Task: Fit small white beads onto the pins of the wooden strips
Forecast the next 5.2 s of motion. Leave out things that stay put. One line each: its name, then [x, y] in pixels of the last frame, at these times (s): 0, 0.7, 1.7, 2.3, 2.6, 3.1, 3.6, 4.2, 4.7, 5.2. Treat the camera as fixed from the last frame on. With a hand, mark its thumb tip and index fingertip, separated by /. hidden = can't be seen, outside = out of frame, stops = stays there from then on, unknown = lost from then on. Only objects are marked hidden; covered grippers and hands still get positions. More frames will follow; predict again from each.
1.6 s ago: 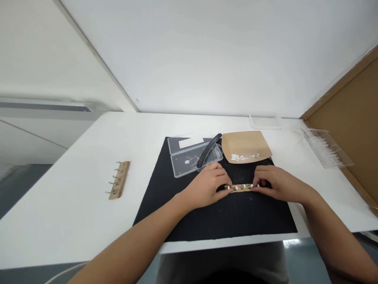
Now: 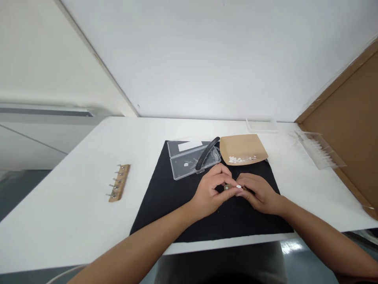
left hand: [241, 189]/[239, 188] [238, 189]/[239, 186] [235, 186]/[235, 190] [231, 184]/[237, 184] [233, 184]/[236, 184] [233, 183]/[235, 183] [232, 183]/[234, 184] [230, 184]/[233, 184] [232, 185]/[232, 185] [231, 188]/[229, 190]

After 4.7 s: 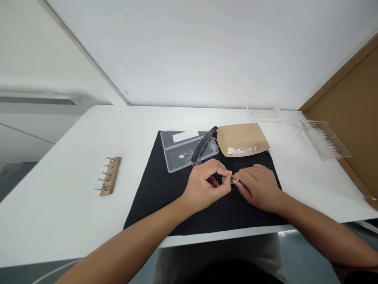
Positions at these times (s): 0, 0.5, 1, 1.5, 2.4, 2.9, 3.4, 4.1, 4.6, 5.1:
small metal pin: [235, 178] [234, 181] [237, 181] [237, 186] [239, 186] [240, 182] [239, 183] [238, 180] [235, 180] [231, 184]
small white bead: [230, 174] [229, 177] [231, 182] [233, 187] hidden hidden hidden hidden hidden hidden
left hand: [229, 178]/[230, 178] [228, 181]/[227, 183] [232, 182]/[231, 180] [235, 190]/[234, 187] [235, 194]/[235, 190] [233, 185]/[238, 182] [235, 187]/[239, 188] [234, 182]/[238, 182] [234, 186]/[233, 184] [229, 189]/[227, 186]
right hand: [234, 180]/[238, 184] [234, 184]/[236, 188] [236, 184]/[235, 188] [238, 188]/[236, 188] [237, 189]/[237, 187] [241, 187]/[239, 187] [240, 186]/[238, 188] [241, 179]/[244, 184] [242, 179]/[241, 182] [239, 181]/[237, 184]

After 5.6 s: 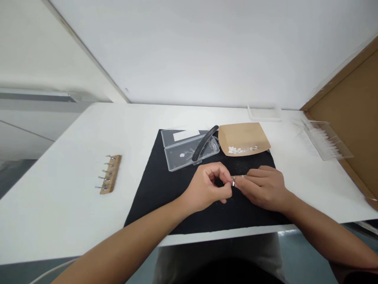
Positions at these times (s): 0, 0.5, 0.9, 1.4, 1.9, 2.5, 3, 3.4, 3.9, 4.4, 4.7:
small metal pin: [233, 183] [235, 182] [237, 181] [239, 181] [239, 178] [237, 173] [239, 166] [241, 163] [240, 162] [239, 170] [238, 174]
left hand: [232, 190]/[229, 183] [236, 188]/[234, 182] [238, 184]/[237, 178] [238, 190]/[240, 180] [236, 182]/[239, 180] [233, 181]/[237, 180] [233, 176]/[236, 179] [220, 149]/[222, 150] [221, 148]/[227, 145] [239, 177]/[238, 161] [239, 180]/[240, 170]
right hand: [239, 181]/[236, 182] [240, 181]/[238, 181] [241, 180]/[239, 180] [241, 182]/[238, 181] [241, 179]/[238, 179] [241, 173]/[239, 172] [243, 169]/[241, 167] [245, 165]/[243, 164] [243, 164]/[242, 164] [240, 171]/[236, 169] [238, 175]/[236, 174]

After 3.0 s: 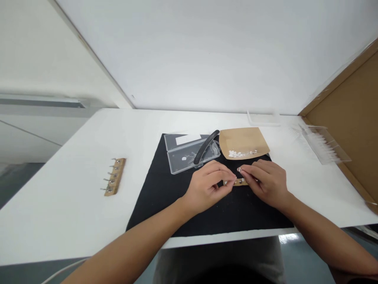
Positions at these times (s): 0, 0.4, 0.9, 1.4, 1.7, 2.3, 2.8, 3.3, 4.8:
small metal pin: [239, 170] [241, 166] [240, 165] [240, 173] [238, 176] [237, 184] [225, 179] [226, 182] [225, 184]
left hand: [234, 179]/[236, 182] [221, 152]/[223, 153] [222, 152]/[228, 149] [239, 180]/[238, 165] [239, 183]/[240, 172] [235, 187]/[242, 183] [225, 182]/[229, 180] [226, 184]/[230, 183] [227, 189]/[226, 185]
right hand: [243, 172]/[241, 171] [245, 168]/[243, 167] [244, 167]/[242, 167] [240, 174]/[236, 172] [239, 178]/[237, 177] [236, 187]/[237, 186] [237, 191]/[235, 176] [235, 189]/[233, 178] [235, 183]/[236, 184]

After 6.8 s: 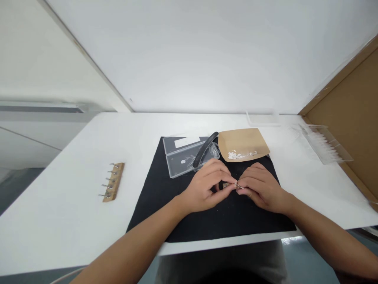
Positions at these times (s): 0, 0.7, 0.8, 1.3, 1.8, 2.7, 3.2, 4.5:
left hand: [235, 186]/[238, 183] [234, 185]/[238, 184] [233, 185]/[237, 184] [233, 187]/[232, 189] [233, 185]/[232, 189] [229, 189]/[227, 193] [230, 191]/[230, 192] [235, 190]/[232, 188]

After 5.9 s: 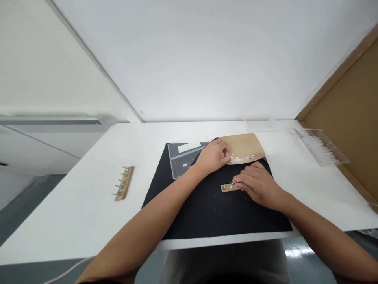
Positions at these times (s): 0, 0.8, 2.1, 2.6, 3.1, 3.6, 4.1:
left hand: [224, 154]/[227, 154] [233, 187]/[232, 175] [234, 187]/[234, 182] [235, 187]/[233, 184] [234, 185]/[234, 184] [232, 186]/[229, 188] [231, 187]/[229, 188]
right hand: [239, 183]/[236, 185] [237, 180]/[232, 180] [233, 185]/[234, 185] [236, 182]/[236, 185] [232, 186]/[235, 182] [236, 192]/[234, 182] [237, 193]/[235, 184]

